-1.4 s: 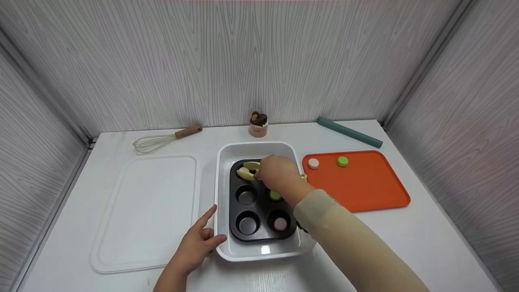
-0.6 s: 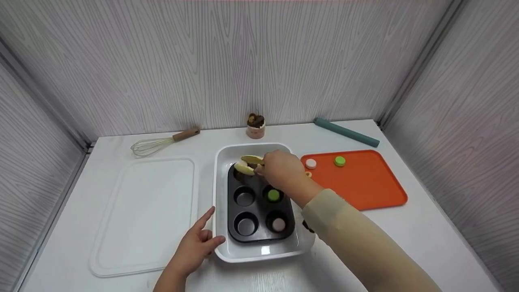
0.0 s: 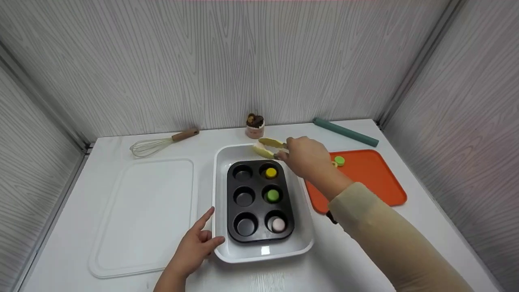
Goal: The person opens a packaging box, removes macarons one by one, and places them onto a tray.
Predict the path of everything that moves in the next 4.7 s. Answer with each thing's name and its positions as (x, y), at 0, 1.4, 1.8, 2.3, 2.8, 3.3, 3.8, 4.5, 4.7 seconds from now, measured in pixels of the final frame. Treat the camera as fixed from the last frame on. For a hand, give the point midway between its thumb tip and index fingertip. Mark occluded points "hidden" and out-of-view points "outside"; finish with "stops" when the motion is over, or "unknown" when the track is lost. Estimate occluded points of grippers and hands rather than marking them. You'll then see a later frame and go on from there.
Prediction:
yellow tongs: (281, 150) (365, 141) (380, 151) (384, 160) (383, 163) (383, 162) (377, 156) (346, 163) (339, 168)
pink macaron: (260, 146) (347, 133) (361, 144) (366, 154) stops
right hand: (281, 150) (369, 146) (379, 157) (386, 165) (384, 169) (384, 166) (375, 160) (348, 161) (340, 166)

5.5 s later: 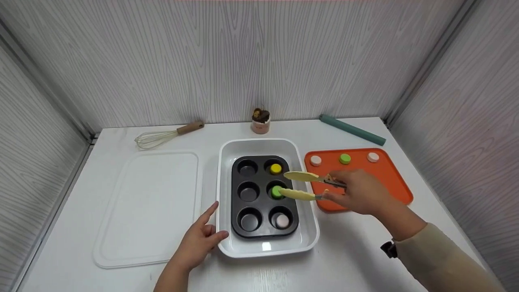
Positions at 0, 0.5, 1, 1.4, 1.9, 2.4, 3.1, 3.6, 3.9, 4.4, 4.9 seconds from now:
yellow tongs: (318, 187) (312, 200) (309, 209) (308, 211) (301, 213) (301, 212) (317, 193) (350, 185) (359, 191) (353, 197) (353, 199)
pink macaron: (282, 221) (282, 221) (282, 221) (282, 221) (283, 218) (283, 216) (292, 194) (323, 184) (332, 189) (329, 196) (329, 198)
right hand: (321, 185) (313, 195) (310, 205) (309, 208) (302, 210) (304, 210) (322, 192) (355, 185) (361, 190) (357, 196) (355, 195)

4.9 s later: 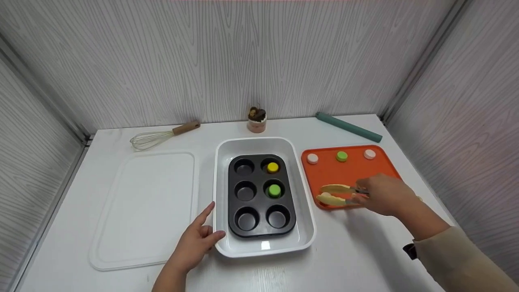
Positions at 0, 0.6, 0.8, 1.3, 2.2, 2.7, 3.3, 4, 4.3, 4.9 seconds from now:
yellow tongs: (349, 196) (352, 186) (351, 181) (326, 176) (301, 184) (296, 187) (291, 188) (292, 187) (299, 181) (337, 167)
green macaron: (274, 190) (274, 190) (274, 190) (274, 190) (274, 190) (274, 190) (274, 188) (274, 187) (278, 180) (313, 163)
right hand: (352, 193) (354, 181) (353, 177) (329, 175) (303, 184) (298, 185) (295, 187) (294, 187) (301, 181) (339, 168)

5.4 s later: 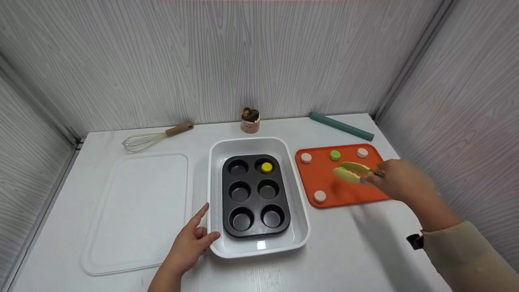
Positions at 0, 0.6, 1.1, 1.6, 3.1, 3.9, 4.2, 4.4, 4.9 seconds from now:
yellow tongs: (365, 175) (371, 190) (371, 194) (372, 195) (317, 160) (286, 165) (285, 166) (283, 166) (279, 166)
green macaron: (342, 170) (350, 185) (350, 189) stops
right hand: (368, 179) (375, 193) (376, 196) (376, 196) (320, 158) (290, 164) (287, 167) (286, 167) (283, 168)

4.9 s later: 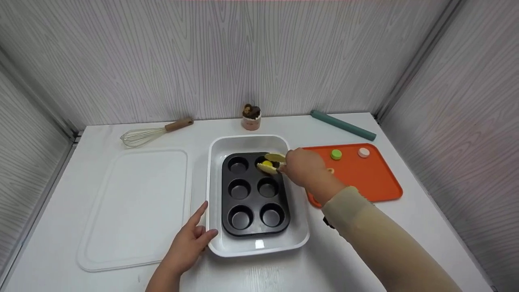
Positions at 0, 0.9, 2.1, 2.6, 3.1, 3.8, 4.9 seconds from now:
yellow tongs: (280, 165) (275, 164) (278, 165) (273, 165) (276, 163) (298, 153) (401, 153)
yellow macaron: (267, 164) (268, 164) (266, 165) (266, 164) (266, 162) (282, 148) (381, 145)
right hand: (283, 166) (280, 166) (282, 165) (277, 164) (279, 164) (302, 155) (401, 158)

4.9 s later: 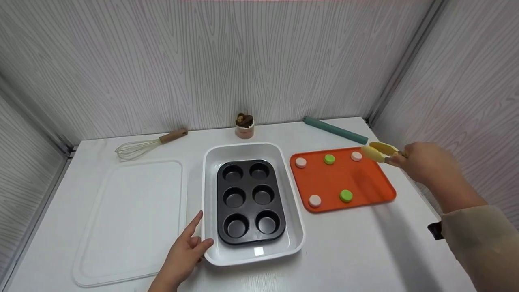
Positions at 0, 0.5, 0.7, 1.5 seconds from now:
yellow tongs: (391, 156) (398, 176) (396, 184) (398, 193)
yellow macaron: (371, 148) (380, 171) (380, 178) (379, 189)
right hand: (391, 160) (399, 181) (398, 189) (402, 199)

